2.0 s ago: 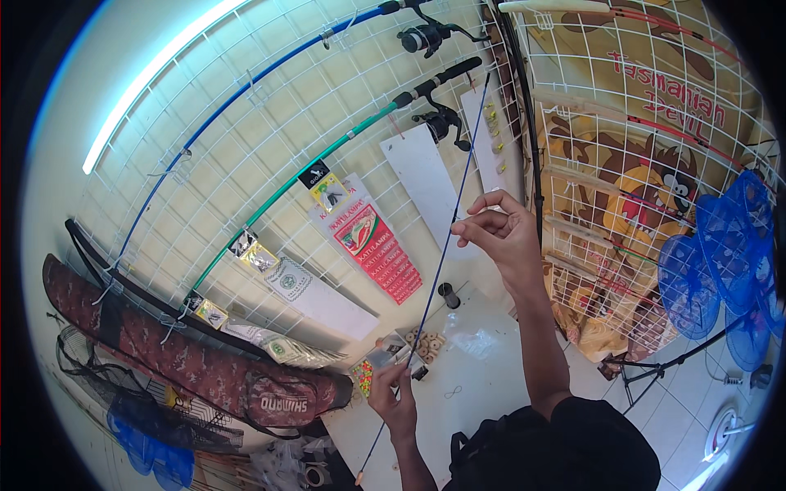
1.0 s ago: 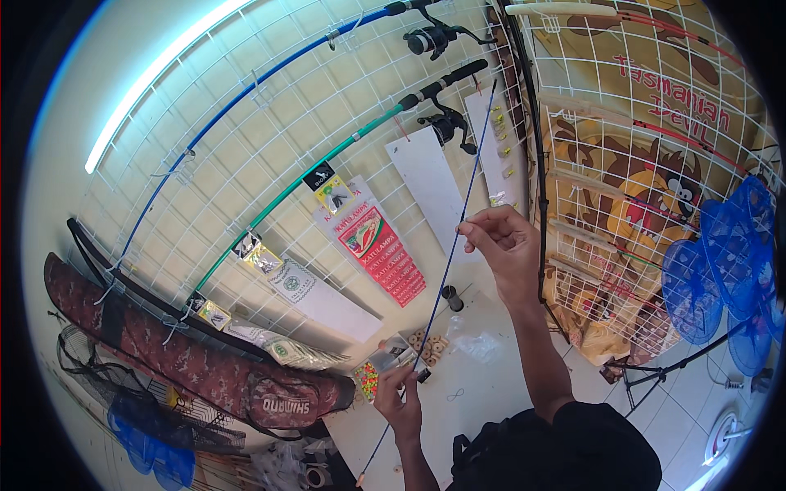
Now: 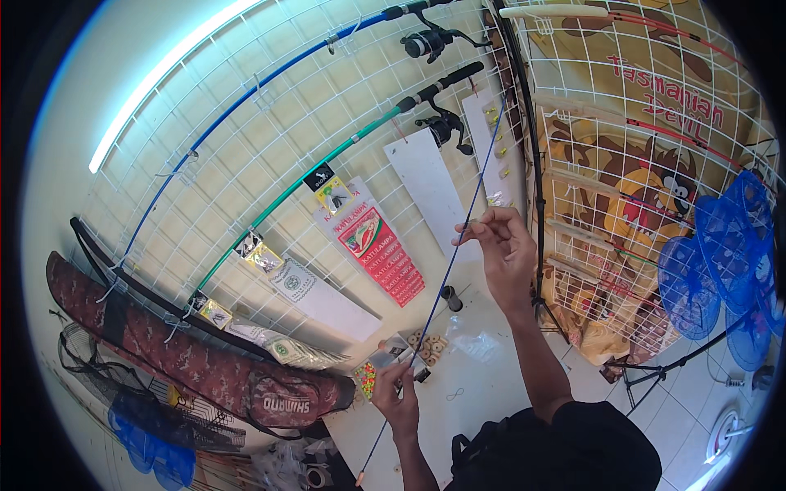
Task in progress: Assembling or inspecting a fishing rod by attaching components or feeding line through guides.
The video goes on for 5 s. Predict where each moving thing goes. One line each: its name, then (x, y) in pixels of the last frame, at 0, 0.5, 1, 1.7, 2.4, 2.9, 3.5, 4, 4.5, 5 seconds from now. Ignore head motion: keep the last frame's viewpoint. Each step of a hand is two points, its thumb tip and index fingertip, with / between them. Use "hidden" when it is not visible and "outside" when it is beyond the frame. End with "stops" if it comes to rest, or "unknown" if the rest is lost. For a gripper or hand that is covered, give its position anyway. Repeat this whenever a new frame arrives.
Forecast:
thin blue fishing rod with wooden handle: (431, 315) (431, 308) (426, 332) (426, 367) (429, 392) (434, 403) (443, 393) (444, 386) (444, 376) (444, 380)
left hand: (410, 370)/(407, 367) (403, 367)/(401, 360) (392, 384)/(390, 376) (393, 408)/(395, 400) (407, 423)/(407, 418) (416, 426)/(417, 421) (475, 343)/(471, 324) (495, 311)/(493, 307) (481, 309)/(478, 305) (477, 313)/(476, 306)
right hand: (477, 227)/(479, 222) (544, 217)/(533, 216) (567, 234)/(561, 230) (534, 259)/(533, 254) (519, 271)/(514, 269) (531, 292)/(527, 289) (510, 305)/(506, 302) (519, 283)/(515, 280) (521, 262)/(517, 256) (511, 263)/(528, 254)

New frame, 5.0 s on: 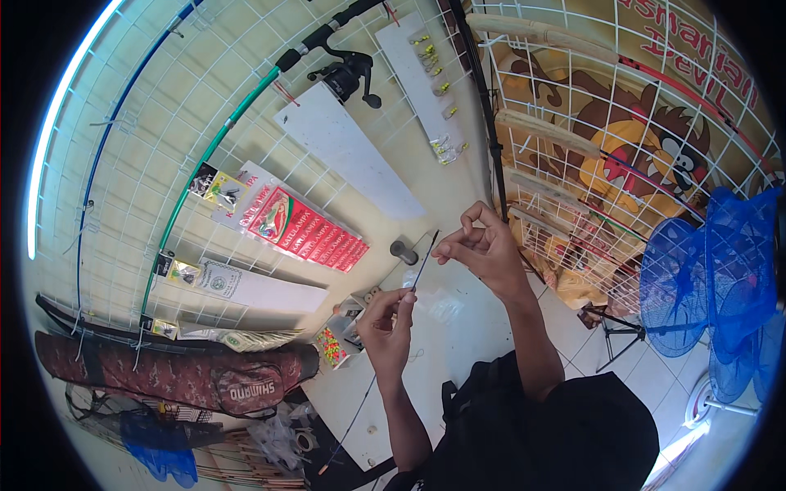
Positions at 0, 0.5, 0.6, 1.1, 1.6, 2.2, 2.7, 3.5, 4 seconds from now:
thin blue fishing rod with wooden handle: (375, 377) (375, 381) (375, 381) (374, 380) (373, 380) (372, 378) (383, 371) (408, 372) (411, 377)
left hand: (409, 298)/(408, 290) (416, 302)/(415, 295) (416, 302)/(415, 295) (416, 302)/(415, 295) (416, 298)/(415, 292) (415, 295)/(413, 287) (433, 288)/(432, 284) (408, 389)/(399, 385) (414, 388)/(401, 386)
right hand: (442, 245)/(467, 231) (450, 252)/(476, 236) (451, 251)/(477, 235) (454, 249)/(449, 235) (465, 234)/(463, 229) (491, 222)/(490, 220) (470, 247)/(464, 229) (486, 246)/(482, 245) (490, 249)/(491, 248)

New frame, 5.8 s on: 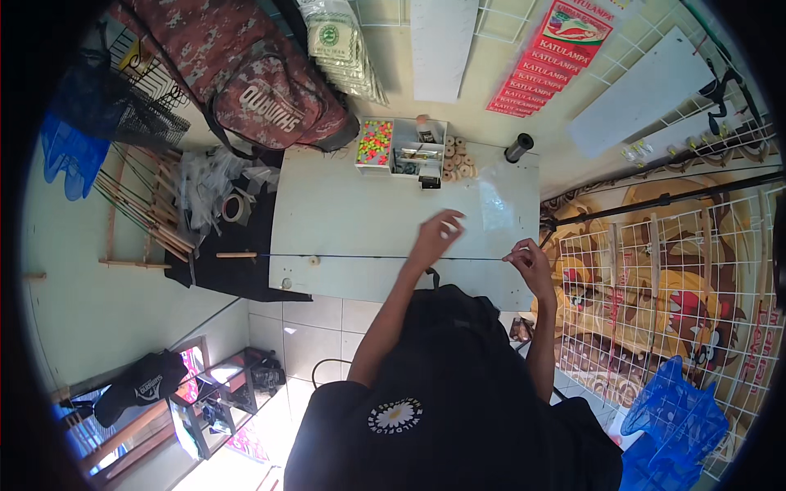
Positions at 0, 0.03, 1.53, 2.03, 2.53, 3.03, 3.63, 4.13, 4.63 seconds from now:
thin blue fishing rod with wooden handle: (375, 257) (374, 256) (372, 253) (371, 253) (371, 253) (372, 253) (378, 255) (401, 257) (417, 260)
small pink bead: hidden hidden hidden hidden hidden hidden (421, 233) (495, 260) (513, 267)
left hand: (462, 241)/(461, 228) (439, 229)/(434, 216) (333, 220)/(310, 225) (361, 150)/(360, 146) (361, 160)/(360, 154) (364, 164)/(361, 159) (431, 226)/(432, 236) (496, 263)/(495, 258) (514, 269)/(511, 261)
right hand: (508, 258)/(512, 253) (510, 258)/(513, 252) (498, 256)/(500, 251) (500, 251)/(502, 245) (502, 252)/(504, 248) (505, 253)/(507, 249) (513, 251)/(514, 246) (515, 263)/(520, 256) (523, 268)/(526, 259)

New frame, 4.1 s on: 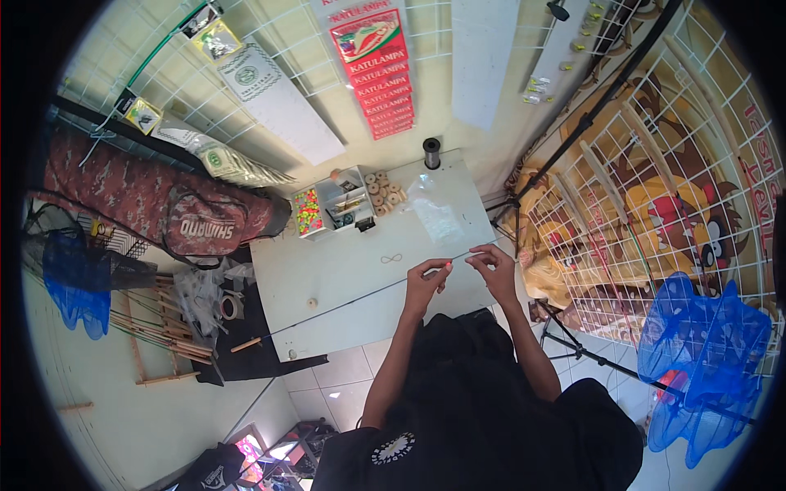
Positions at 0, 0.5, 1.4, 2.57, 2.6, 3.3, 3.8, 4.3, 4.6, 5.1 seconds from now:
thin blue fishing rod with wooden handle: (362, 297) (376, 295) (380, 292) (385, 288) (386, 288) (386, 287) (383, 289) stops
small pink bead: (450, 265) (468, 265) (467, 248) (462, 250) (462, 250) (466, 254) (468, 256) stops
left hand: (450, 268)/(450, 263) (469, 267)/(464, 260) (468, 251)/(466, 245) (462, 251)/(461, 247) (462, 251)/(460, 248) (467, 255)/(463, 252) (468, 256)/(464, 253) (469, 257)/(466, 252) (470, 259)/(467, 252) (474, 266)/(470, 253)
right hand: (469, 260)/(472, 252) (478, 262)/(479, 251) (479, 248)/(476, 242) (480, 248)/(479, 244) (480, 249)/(479, 245) (478, 253)/(479, 249) (481, 252)/(481, 251) (479, 252)/(480, 251) (479, 252)/(480, 251) (478, 258)/(478, 256)

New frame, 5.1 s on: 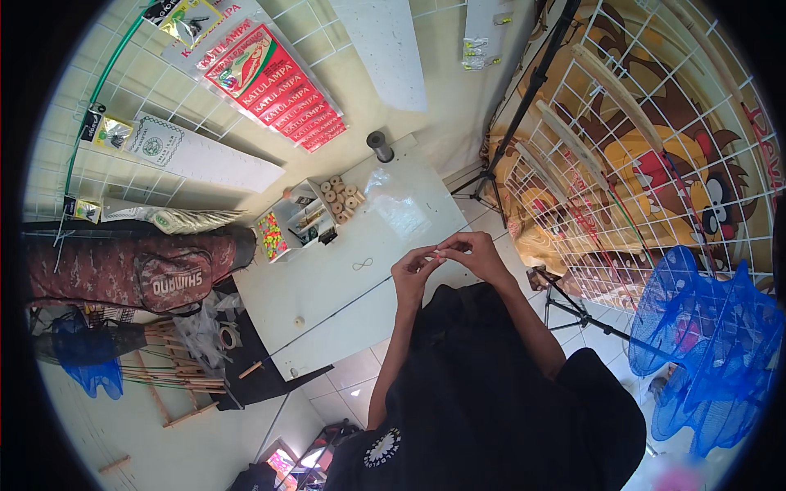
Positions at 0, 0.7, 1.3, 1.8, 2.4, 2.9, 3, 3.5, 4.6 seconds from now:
small pink bead: (438, 254) (437, 252) (449, 245) (452, 241) (452, 236) (453, 235) hidden hidden hidden
left hand: (442, 261)/(435, 247) (437, 254)/(434, 252) (394, 241)/(402, 241) (427, 229)/(429, 231) (395, 222)/(405, 219) (449, 230)/(448, 228) (451, 230)/(448, 227) (454, 225)/(455, 230) (454, 235)/(453, 240)
right hand: (442, 253)/(443, 249) (444, 251)/(444, 250) (450, 247)/(451, 242) (457, 244)/(456, 238) (462, 238)/(459, 234) (460, 241)/(458, 234) (461, 243)/(459, 235) (461, 239)/(460, 233) (460, 246)/(461, 242)

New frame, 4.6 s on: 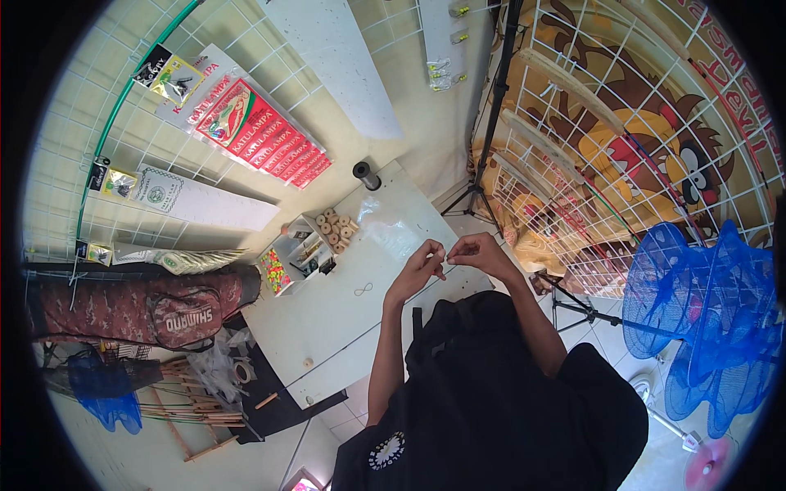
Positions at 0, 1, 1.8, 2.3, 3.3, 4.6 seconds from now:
left hand: (443, 251)/(444, 256) (439, 253)/(438, 254) (440, 245)/(439, 243) (444, 245)/(446, 240) (440, 232)/(440, 232) (428, 219)/(430, 222)
right hand: (451, 261)/(452, 257) (452, 255)/(451, 254) (452, 255)/(458, 252) (448, 247)/(452, 245) (452, 246)/(450, 241) (476, 231)/(472, 229)

